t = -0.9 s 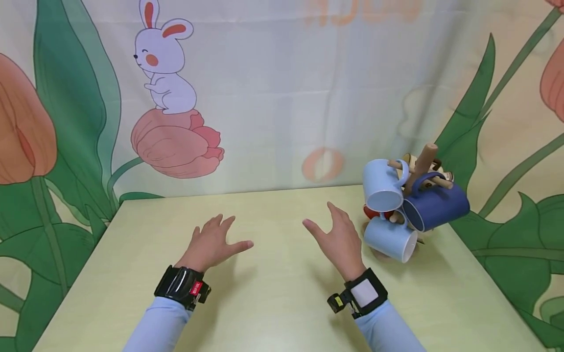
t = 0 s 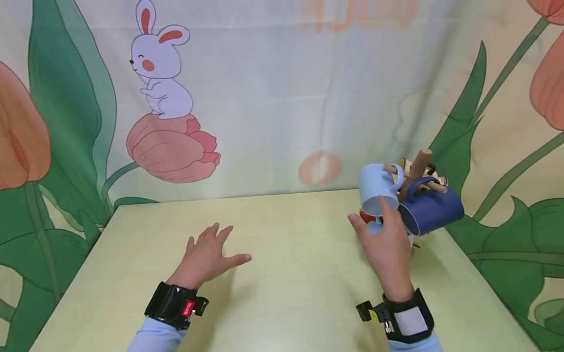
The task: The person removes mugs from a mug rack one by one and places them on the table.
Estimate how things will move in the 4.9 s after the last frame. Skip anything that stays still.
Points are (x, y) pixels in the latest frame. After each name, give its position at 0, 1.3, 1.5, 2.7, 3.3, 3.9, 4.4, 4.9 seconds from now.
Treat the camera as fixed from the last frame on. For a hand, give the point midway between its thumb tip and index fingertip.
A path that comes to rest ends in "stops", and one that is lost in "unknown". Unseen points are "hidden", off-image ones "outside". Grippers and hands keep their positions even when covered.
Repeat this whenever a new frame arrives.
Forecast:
dark blue mug: (433, 209) (432, 210) (432, 210) (452, 209) (464, 207) (394, 200) (333, 214) (296, 234)
left hand: (240, 234) (245, 259) stops
right hand: (351, 202) (414, 207) (413, 207) (430, 205) (439, 203) (380, 195) (323, 206) (291, 223)

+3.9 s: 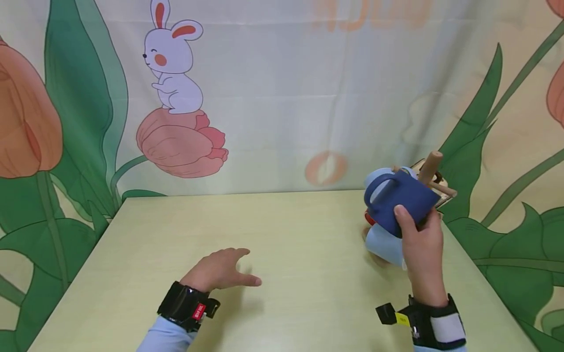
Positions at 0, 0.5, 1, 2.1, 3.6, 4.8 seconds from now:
dark blue mug: (403, 202) (340, 214) (302, 233) (285, 245) (184, 226) (180, 228)
left hand: (252, 257) (255, 251) (261, 244) (265, 251) (181, 233) (178, 234)
right hand: (388, 197) (330, 206) (297, 222) (280, 234) (306, 248) (309, 250)

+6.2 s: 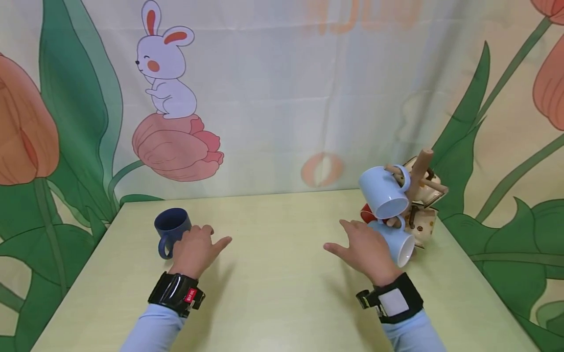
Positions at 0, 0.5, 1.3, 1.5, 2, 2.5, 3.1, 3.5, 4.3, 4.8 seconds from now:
left hand: (221, 231) (227, 235) (227, 238) (227, 238) (228, 239) (228, 241) (229, 242) (230, 243) stops
right hand: (323, 227) (339, 208) (392, 180) (399, 182) (403, 182) (405, 180) (406, 179) (411, 178) (411, 179) (409, 183)

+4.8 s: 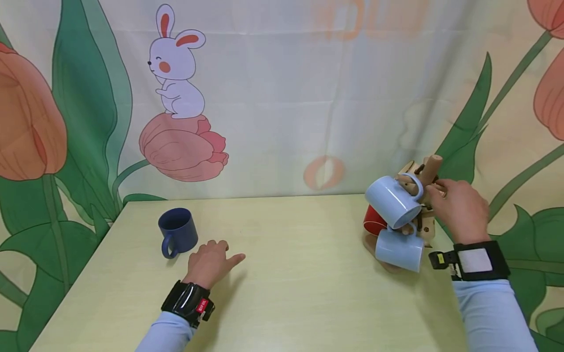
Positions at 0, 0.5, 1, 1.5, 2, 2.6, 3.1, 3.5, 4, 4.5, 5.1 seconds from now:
light blue mug: (393, 200) (393, 200) (393, 200) (393, 200) (393, 200) (389, 196) (381, 191) (380, 193) (377, 192) (381, 193) (382, 194)
wooden mug tree rack: (423, 188) (424, 189) (423, 185) (421, 182) (420, 184) (417, 188) (408, 189) (407, 192) (405, 191) (408, 190) (410, 190)
right hand: (410, 184) (409, 187) (411, 185) (418, 183) (418, 184) (416, 190) (404, 193) (400, 198) (395, 196) (403, 187) (404, 188)

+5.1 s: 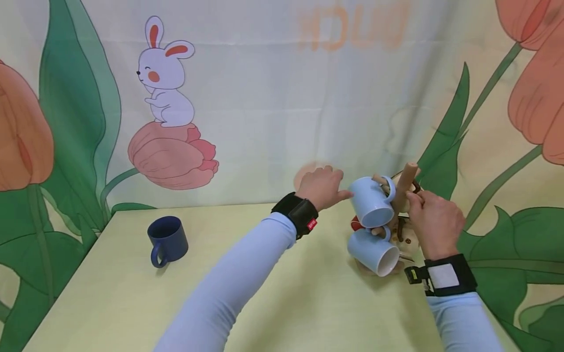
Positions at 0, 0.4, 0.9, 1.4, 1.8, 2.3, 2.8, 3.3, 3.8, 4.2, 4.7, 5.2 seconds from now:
light blue mug: (372, 201) (374, 204) (374, 206) (385, 210) (393, 211) (388, 210) (376, 207) (375, 207) (376, 206) (381, 208) (388, 210) (395, 210)
wooden mug tree rack: (398, 198) (398, 199) (397, 195) (394, 184) (395, 177) (394, 175) (395, 171) (395, 172) (393, 173) (388, 175) (383, 182) (384, 185)
left hand: (332, 187) (359, 181) (358, 181) (362, 185) (367, 188) (365, 185) (334, 174) (334, 176) (336, 176) (340, 173) (342, 171) (345, 171)
right hand: (392, 196) (393, 198) (393, 188) (388, 179) (388, 176) (395, 171) (372, 190) (372, 190) (373, 190) (377, 189) (377, 188) (382, 186)

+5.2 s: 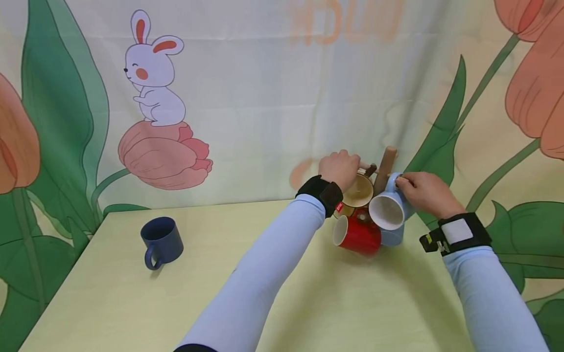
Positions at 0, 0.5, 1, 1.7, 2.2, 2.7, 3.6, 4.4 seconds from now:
light blue mug: (391, 207) (396, 206) (397, 205) (397, 205) (396, 206) (396, 206) (407, 200) (394, 206)
left hand: (341, 168) (341, 171) (327, 174) (285, 194) (253, 226) (245, 244) (243, 253) (236, 261)
right hand: (378, 183) (379, 179) (390, 175) (394, 201) (380, 206) (379, 208) (387, 201) (372, 200)

